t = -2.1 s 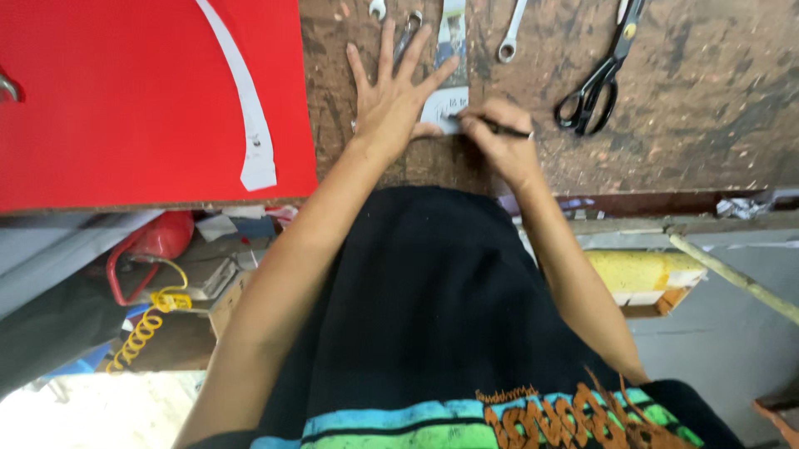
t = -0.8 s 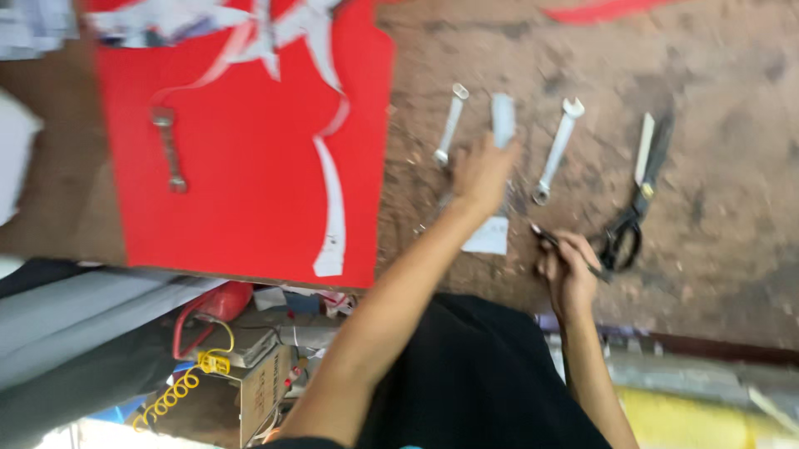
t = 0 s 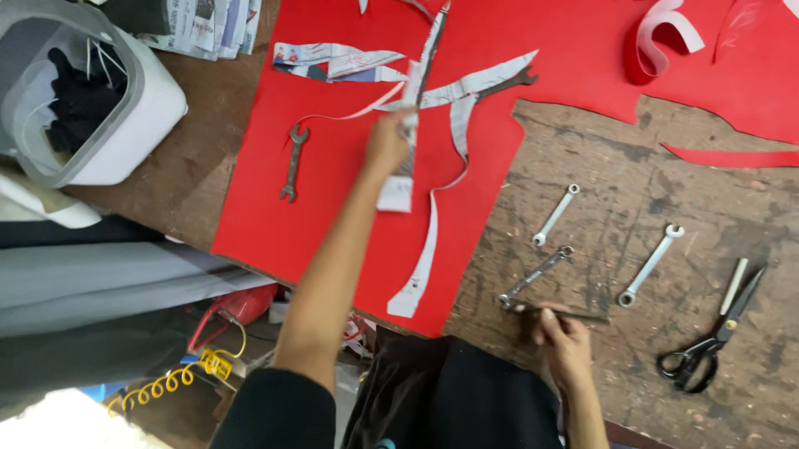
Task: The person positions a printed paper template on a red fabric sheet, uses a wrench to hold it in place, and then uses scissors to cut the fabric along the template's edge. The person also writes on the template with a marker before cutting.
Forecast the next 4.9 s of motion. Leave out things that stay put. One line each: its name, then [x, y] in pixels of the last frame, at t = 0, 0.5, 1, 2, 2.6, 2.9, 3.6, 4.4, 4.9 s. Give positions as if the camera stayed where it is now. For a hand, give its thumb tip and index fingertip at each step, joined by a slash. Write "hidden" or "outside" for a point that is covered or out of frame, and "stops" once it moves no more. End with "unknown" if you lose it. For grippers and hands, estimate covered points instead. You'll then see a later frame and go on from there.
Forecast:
black marker pen: [564, 314] [475, 268] [420, 291] [419, 273] [420, 272] [425, 272] [425, 272] [432, 273] [435, 274]
short tapered printed paper template: [406, 137] [378, 126] [401, 200] [402, 209] stops
left hand: [402, 129]/[420, 101] [384, 118]/[393, 76] [387, 233]/[403, 203] [392, 255]/[416, 219] stops
right hand: [544, 314]/[537, 308] [456, 278]/[450, 282] [408, 275]/[403, 267] [404, 257]/[403, 252] [406, 254]/[407, 249] [409, 255]/[410, 248] [411, 257]/[410, 251] [417, 255]/[415, 251] [419, 257]/[419, 254]

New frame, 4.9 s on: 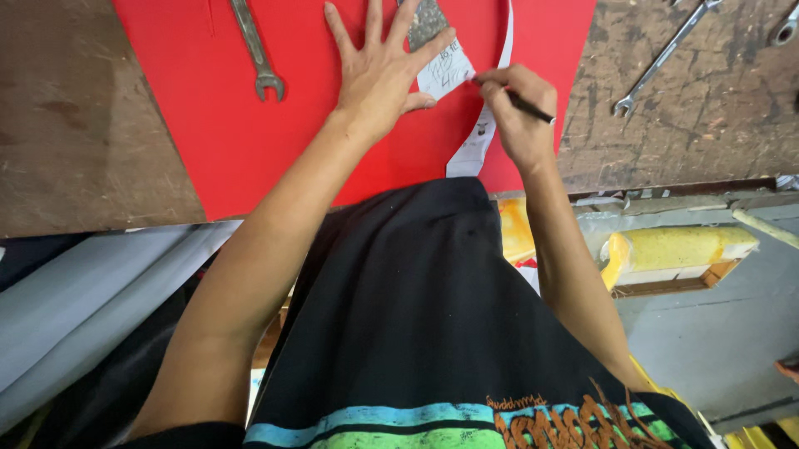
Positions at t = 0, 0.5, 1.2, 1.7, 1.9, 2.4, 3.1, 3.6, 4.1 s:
black marker pen: [518, 101] [587, 129] [589, 164] [585, 140] [588, 138] [595, 137] [600, 135] [599, 137] [596, 126]
short tapered printed paper template: [427, 21] [419, 13] outside [412, 13] outside outside outside hidden hidden
thin white paper sliver: hidden hidden outside outside outside outside outside outside [170, 37]
left hand: [428, 105]/[450, 28] [399, 11]/outside outside outside outside outside outside outside [195, 123]/[194, 130]
right hand: [486, 86]/[480, 81] [599, 116]/[571, 97] [568, 145]/[558, 123] [570, 119]/[559, 102] [572, 120]/[560, 102] [573, 122]/[561, 104] [580, 117]/[566, 103] [580, 116]/[568, 101] [583, 105]/[570, 94]

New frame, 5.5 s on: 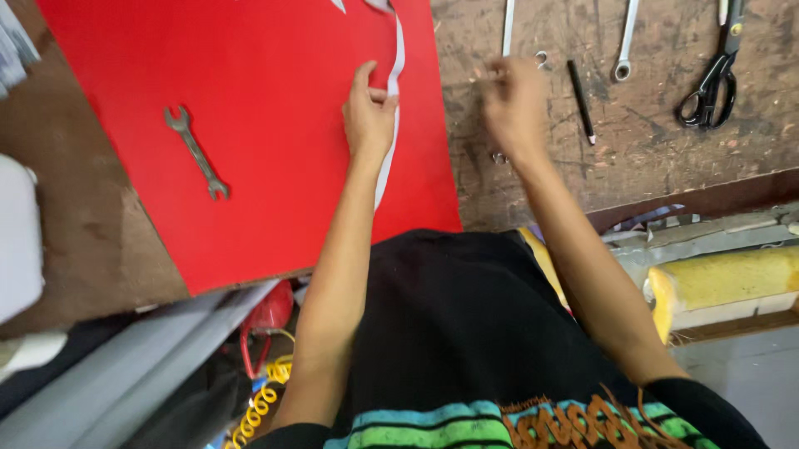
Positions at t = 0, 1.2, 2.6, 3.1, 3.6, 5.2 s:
long curved paper template: [393, 87] [398, 107] [421, 146] [423, 174] [402, 147] [410, 102]
left hand: [396, 91]/[373, 54] outside unknown
right hand: [476, 73]/[487, 55] [398, 143]/[414, 110] [430, 194]/[445, 150] [435, 224]/[449, 193] [456, 228]/[455, 195] [427, 178]/[426, 179]

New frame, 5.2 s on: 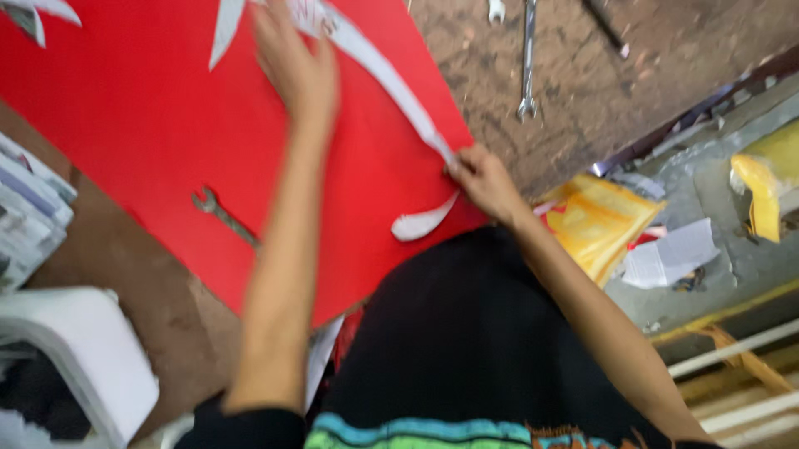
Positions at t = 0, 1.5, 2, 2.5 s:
long curved paper template: [402, 97] [409, 69] [435, 117] [417, 83]
right hand: [448, 165]/[447, 165] [459, 166]/[471, 150] [458, 213]/[458, 177] [466, 185]/[467, 152]

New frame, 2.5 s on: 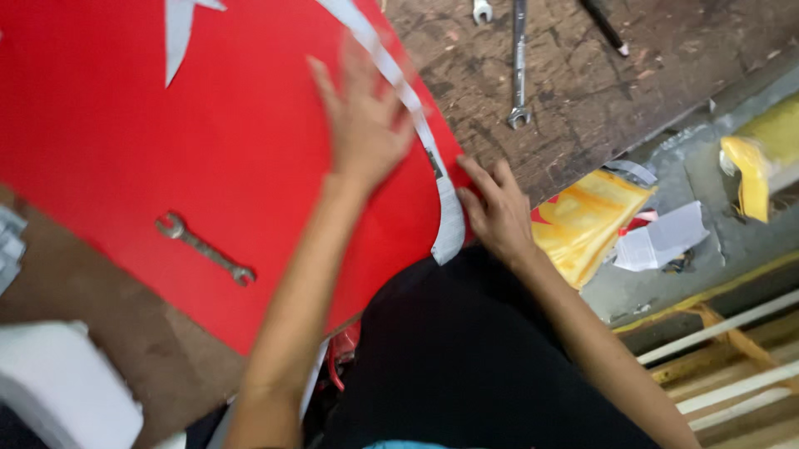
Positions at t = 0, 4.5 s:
long curved paper template: [402, 87] [375, 65]
small silver wrench: [482, 10] outside
left hand: [412, 101]/[380, 42] [365, 46]/outside
right hand: [458, 193]/[459, 159] outside

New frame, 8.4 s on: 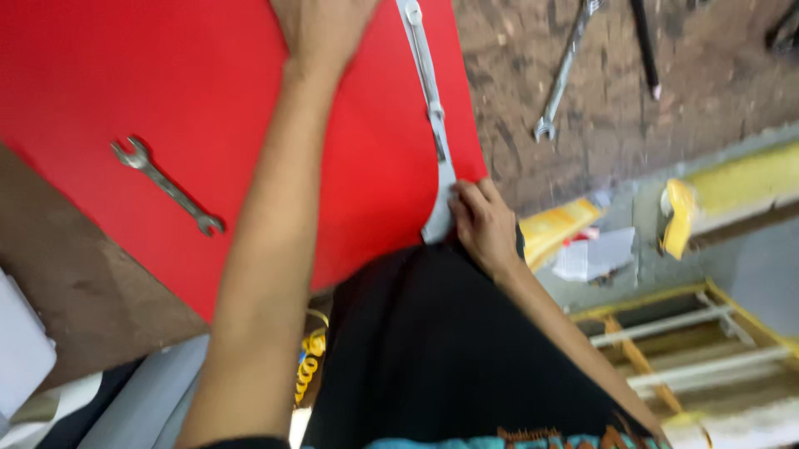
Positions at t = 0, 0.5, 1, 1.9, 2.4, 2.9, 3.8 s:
long curved paper template: [424, 72] [416, 42] [416, 42] [416, 42] [416, 42] [433, 121] [418, 78]
right hand: [453, 201]/[455, 186] [506, 189]/[509, 172] outside outside [460, 122]/[461, 104] [449, 228]/[446, 202] [445, 213]/[448, 198]

